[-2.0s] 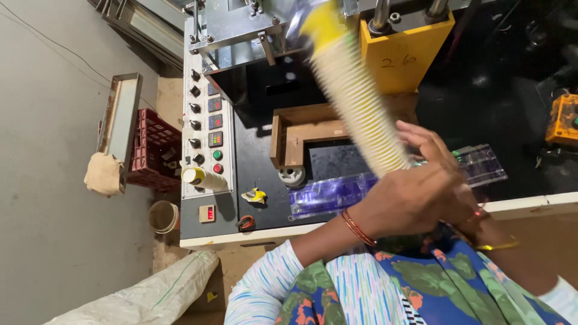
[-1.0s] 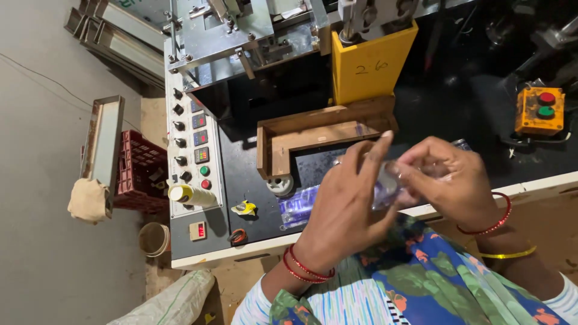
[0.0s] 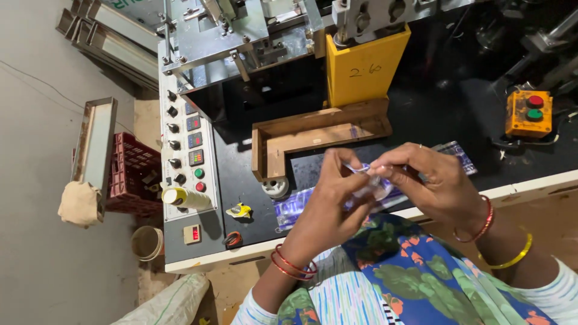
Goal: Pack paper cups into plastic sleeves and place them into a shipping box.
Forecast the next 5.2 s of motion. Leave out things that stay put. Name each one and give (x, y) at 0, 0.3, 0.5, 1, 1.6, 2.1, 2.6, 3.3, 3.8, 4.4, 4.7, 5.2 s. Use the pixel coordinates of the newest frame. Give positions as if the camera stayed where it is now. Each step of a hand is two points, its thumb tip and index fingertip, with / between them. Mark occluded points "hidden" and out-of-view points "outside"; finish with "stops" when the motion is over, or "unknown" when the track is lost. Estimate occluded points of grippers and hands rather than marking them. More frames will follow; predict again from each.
stack of paper cups in plastic sleeve: (375, 185) (374, 186) (371, 186) (360, 182) (339, 182) (202, 288) outside hidden hidden hidden hidden hidden
clear purple-printed plastic sleeve: hidden hidden hidden hidden hidden hidden hidden (371, 191) (376, 190) (372, 184) (385, 186) (442, 198)
left hand: (379, 206)/(384, 188) (360, 182)/(363, 170) (362, 182)/(367, 165) (355, 175)/(361, 175) (321, 164)/(314, 157) (226, 284)/(203, 281) outside (291, 220)/(282, 217) (289, 209)/(288, 219) (301, 208)/(291, 219) (295, 205)/(285, 204) (393, 214)/(400, 192)
right hand: (383, 178)/(377, 167) (374, 170)/(374, 163) (379, 167)/(371, 168) (373, 177)/(375, 164) (372, 182)/(382, 191) unknown

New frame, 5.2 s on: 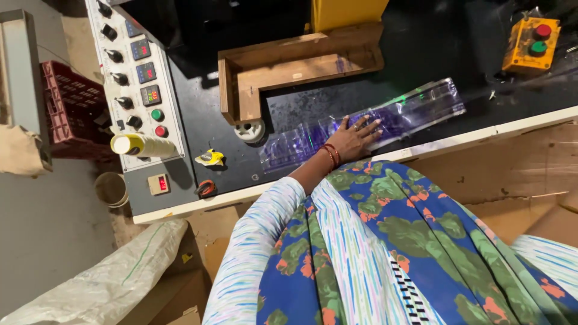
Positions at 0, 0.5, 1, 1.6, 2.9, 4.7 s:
clear purple-printed plastic sleeve: (435, 141) (512, 158) (394, 132) (376, 137) (365, 124) (364, 134)
stack of yellow paper cups: hidden hidden hidden hidden outside (470, 3)
left hand: (371, 154)/(380, 132) (384, 140)/(393, 116) (392, 140)/(388, 132) (383, 143)/(371, 150) (277, 126)/(276, 131) (270, 161)/(268, 166)

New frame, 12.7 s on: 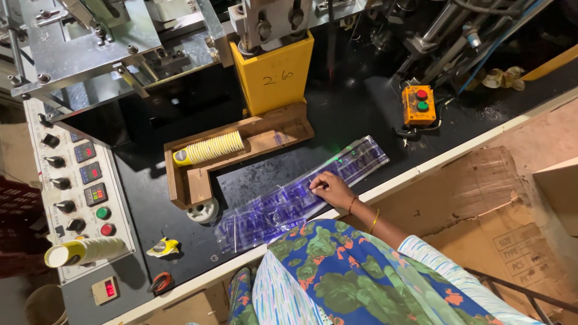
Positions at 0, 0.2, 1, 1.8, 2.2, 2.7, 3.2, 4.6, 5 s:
single yellow paper cup: hidden hidden hidden (332, 92) (294, 160) (274, 193) (250, 138) (231, 145) (231, 145)
right hand: (314, 191)/(314, 189) (315, 190)/(315, 188) (335, 64)/(342, 47) (337, 110)/(338, 98) (313, 163)/(303, 164) (286, 209)/(280, 197) (252, 133)/(252, 134) outside outside

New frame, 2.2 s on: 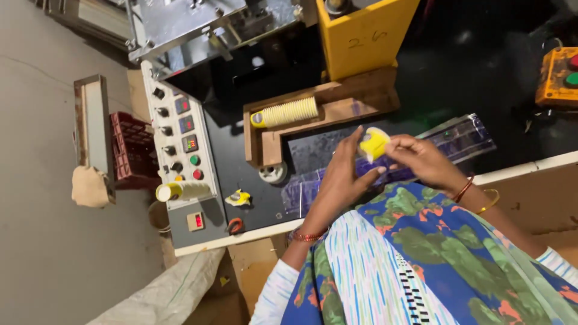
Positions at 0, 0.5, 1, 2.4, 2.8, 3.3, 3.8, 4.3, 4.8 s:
single yellow paper cup: (373, 144) (344, 180) (327, 107) (306, 113) (306, 113) (306, 113) (306, 113) hidden hidden
short stack of yellow paper cups: hidden hidden hidden outside outside outside (488, 11) (327, 102) (326, 103)
left hand: (377, 165)/(360, 130) (362, 181)/(354, 167) (308, 194)/(295, 179) (291, 176)/(286, 169) (288, 187)/(283, 183) (289, 186)/(285, 183) (291, 181)/(287, 177) (290, 201)/(287, 195) (287, 201)/(283, 195)
right hand: (396, 144)/(383, 144) (355, 193)/(350, 179) (330, 98)/(329, 99) outside outside unknown

